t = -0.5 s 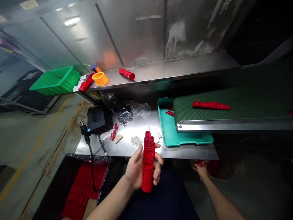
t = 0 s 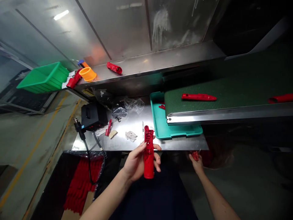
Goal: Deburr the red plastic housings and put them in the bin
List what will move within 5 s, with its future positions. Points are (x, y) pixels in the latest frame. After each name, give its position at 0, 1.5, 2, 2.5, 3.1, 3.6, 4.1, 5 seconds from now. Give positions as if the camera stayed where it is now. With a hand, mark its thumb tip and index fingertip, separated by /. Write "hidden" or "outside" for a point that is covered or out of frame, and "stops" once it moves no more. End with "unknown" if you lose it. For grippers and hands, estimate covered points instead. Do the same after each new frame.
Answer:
red plastic housing: (149, 153) (144, 155) (120, 148) (91, 128) (78, 120) (81, 121) (87, 124) (78, 125)
small cutting pliers: (149, 142) (149, 142) (149, 142) (149, 142) (145, 144) (145, 133) (145, 130) hidden
left hand: (148, 142)/(158, 145) (153, 152)/(148, 145) (128, 144)/(125, 135) (86, 126)/(99, 118) (65, 115)/(87, 110) (73, 118)/(87, 111) (78, 123)/(89, 114) (78, 129)/(83, 124)

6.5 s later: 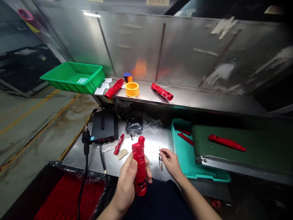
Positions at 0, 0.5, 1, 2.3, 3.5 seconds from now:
red plastic housing: (140, 166) (128, 174) (137, 174) (140, 179) (133, 163)
white cloth glove: hidden (142, 161) (149, 151) (149, 164) hidden
left hand: (137, 158)/(147, 158) (139, 166)/(135, 167) (139, 170)/(140, 177) (143, 174)/(142, 178) (118, 168)/(132, 152)
right hand: (159, 152)/(159, 152) (142, 160)/(144, 158) (154, 153)/(154, 151) (150, 158)/(151, 156) (142, 184)/(131, 177)

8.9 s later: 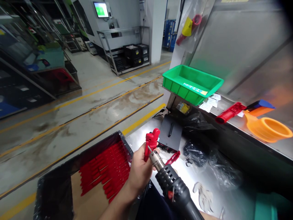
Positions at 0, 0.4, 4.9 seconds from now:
red plastic housing: (151, 144) (143, 157) hidden
black heat gun: hidden (208, 161) (153, 132)
left hand: (160, 151)/(157, 150) (147, 148)/(152, 144) (113, 160)/(116, 159)

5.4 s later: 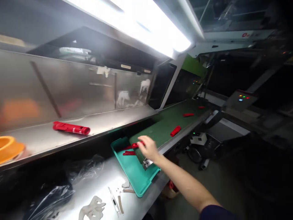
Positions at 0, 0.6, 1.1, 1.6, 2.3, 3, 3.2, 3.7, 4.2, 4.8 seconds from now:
red plastic housing: (138, 145) (133, 202) outside outside outside outside outside outside outside outside
white cloth glove: (93, 209) (93, 209) (95, 218) (92, 203) (102, 190) (120, 178) (119, 180) (122, 212) (115, 219) (112, 214)
right hand: (131, 149)/(131, 143) (139, 195)/(134, 189) outside/(86, 219) (74, 212)/(85, 212) (96, 199)/(107, 192) (119, 171)/(118, 168) (119, 171)/(118, 169) outside/(95, 205) (103, 209)/(99, 211) (103, 197)/(97, 217)

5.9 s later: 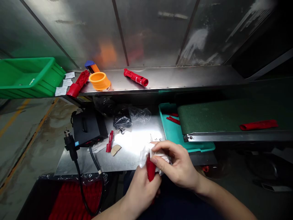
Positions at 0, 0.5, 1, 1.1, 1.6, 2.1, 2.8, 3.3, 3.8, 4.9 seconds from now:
red plastic housing: (151, 169) (154, 173) (161, 202) (156, 196) (164, 206) (150, 188) (136, 169) (132, 167) (149, 174) hidden
white cloth glove: (152, 155) (172, 162) (174, 180) (176, 207) (191, 194) (185, 191) (163, 161) (160, 156) (169, 162) (198, 212)
left hand: (162, 171)/(161, 172) (163, 176)/(159, 174) (160, 199)/(160, 188) (162, 198)/(162, 193) (162, 200)/(163, 198) unknown
right hand: (151, 157)/(148, 150) (164, 144)/(158, 144) (169, 159)/(162, 157) (170, 181)/(160, 179) (174, 166)/(170, 166) (168, 169)/(162, 170) (168, 168)/(160, 143) (165, 149)/(161, 152) (166, 150)/(168, 150) (178, 190)/(176, 181)

